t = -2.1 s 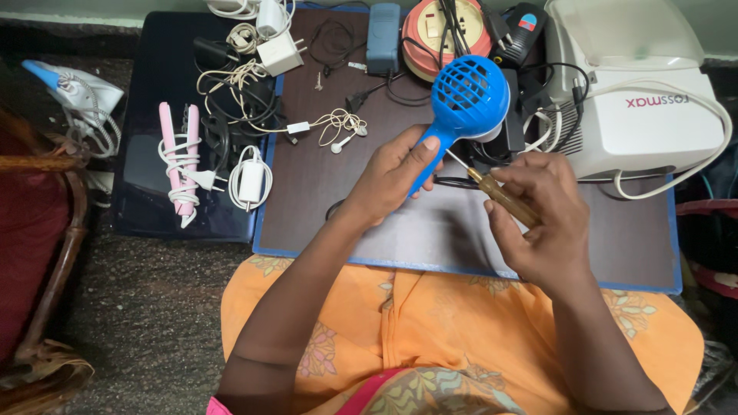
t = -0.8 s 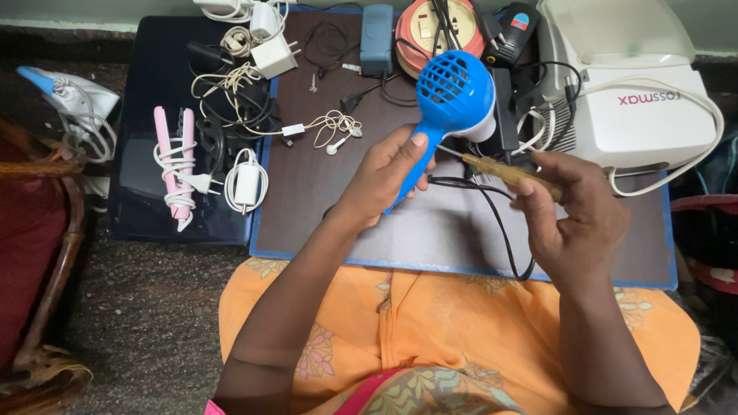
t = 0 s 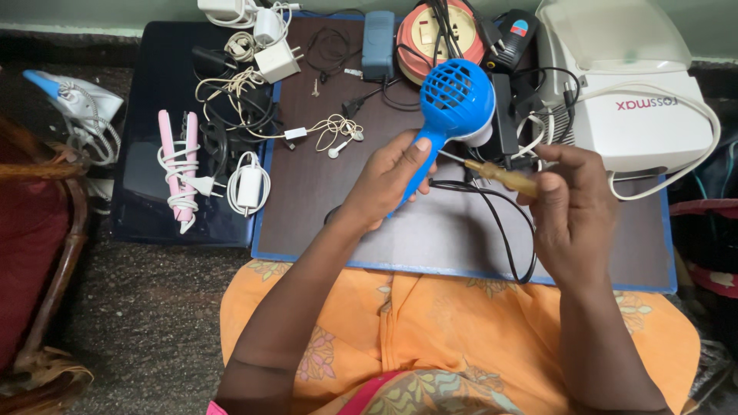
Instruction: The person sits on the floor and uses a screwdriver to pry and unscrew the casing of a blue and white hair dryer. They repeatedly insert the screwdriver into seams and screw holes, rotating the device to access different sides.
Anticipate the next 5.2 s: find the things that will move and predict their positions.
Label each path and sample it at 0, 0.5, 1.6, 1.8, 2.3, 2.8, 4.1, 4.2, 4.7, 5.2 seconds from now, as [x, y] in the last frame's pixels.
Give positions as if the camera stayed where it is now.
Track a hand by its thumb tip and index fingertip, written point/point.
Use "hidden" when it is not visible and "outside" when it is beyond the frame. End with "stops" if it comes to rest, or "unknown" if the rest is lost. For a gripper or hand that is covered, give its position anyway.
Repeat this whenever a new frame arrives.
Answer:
blue and white hair dryer: [453, 115] [449, 112] [423, 94] [420, 90] [411, 83] [414, 83] [459, 115] [459, 114] [448, 115] [452, 111]
amber-handled screwdriver: [496, 174] [413, 211] [432, 207] [453, 206] [477, 218] [509, 171] [483, 191] [482, 192] [480, 188] [475, 194]
left hand: [424, 143]/[437, 156] [421, 140]/[434, 153] [385, 116]/[420, 125] [379, 114]/[420, 120] [371, 111]/[416, 115] [366, 111]/[418, 119] [431, 148]/[439, 152] [433, 149]/[441, 147] [424, 148]/[427, 150] [430, 149]/[429, 149]
right hand: [542, 171]/[545, 151] [469, 216]/[477, 195] [407, 226]/[419, 218] [440, 219]/[442, 206] [483, 224]/[514, 139] [493, 183]/[506, 135] [478, 196]/[477, 180] [482, 188]/[468, 178] [481, 192]/[471, 178] [474, 197]/[471, 179]

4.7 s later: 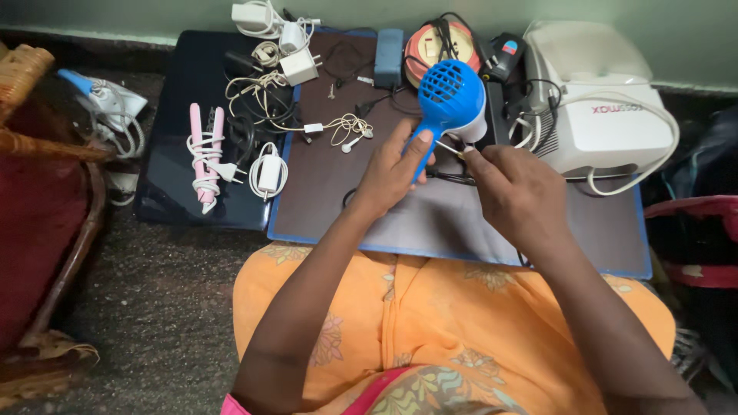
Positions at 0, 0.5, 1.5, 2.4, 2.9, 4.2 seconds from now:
amber-handled screwdriver: [475, 163] [471, 171] [478, 185] [469, 164] [467, 161] [465, 175]
left hand: [427, 135]/[429, 142] [432, 135]/[430, 140] [439, 138]/[436, 128] [421, 134]/[426, 137] [417, 133]/[419, 140] [429, 146]/[416, 118]
right hand: [476, 168]/[468, 154] [470, 173]/[467, 160] [490, 188]/[482, 175] [478, 158]/[475, 154] [470, 169]/[470, 159] [471, 172]/[463, 171]

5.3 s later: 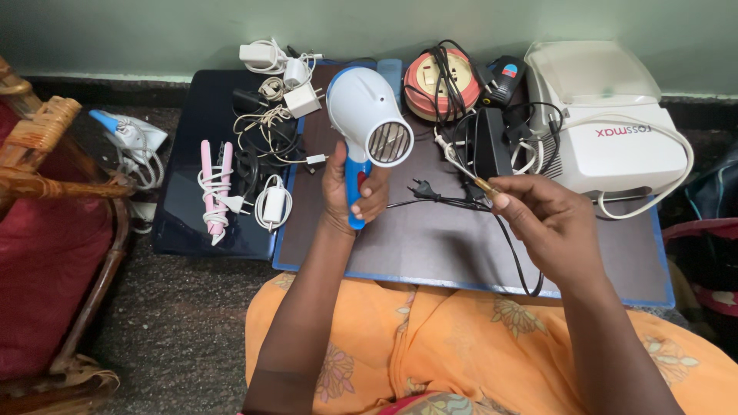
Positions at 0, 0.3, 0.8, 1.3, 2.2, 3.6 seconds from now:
blue and white hair dryer: [364, 124] [366, 124] [375, 117] [376, 107] [391, 115] [407, 122]
amber-handled screwdriver: [491, 193] [481, 194] [473, 201] [459, 208] [451, 217] [451, 209]
left hand: [332, 144]/[385, 153] [333, 143]/[387, 154] [339, 138]/[380, 159] [350, 137]/[385, 124] [358, 141]/[408, 131] [368, 143]/[415, 142]
right hand: [499, 199]/[493, 186] [490, 208]/[487, 185] [480, 213]/[476, 192] [466, 218]/[466, 195] [458, 222]/[458, 208] [463, 215]/[458, 203]

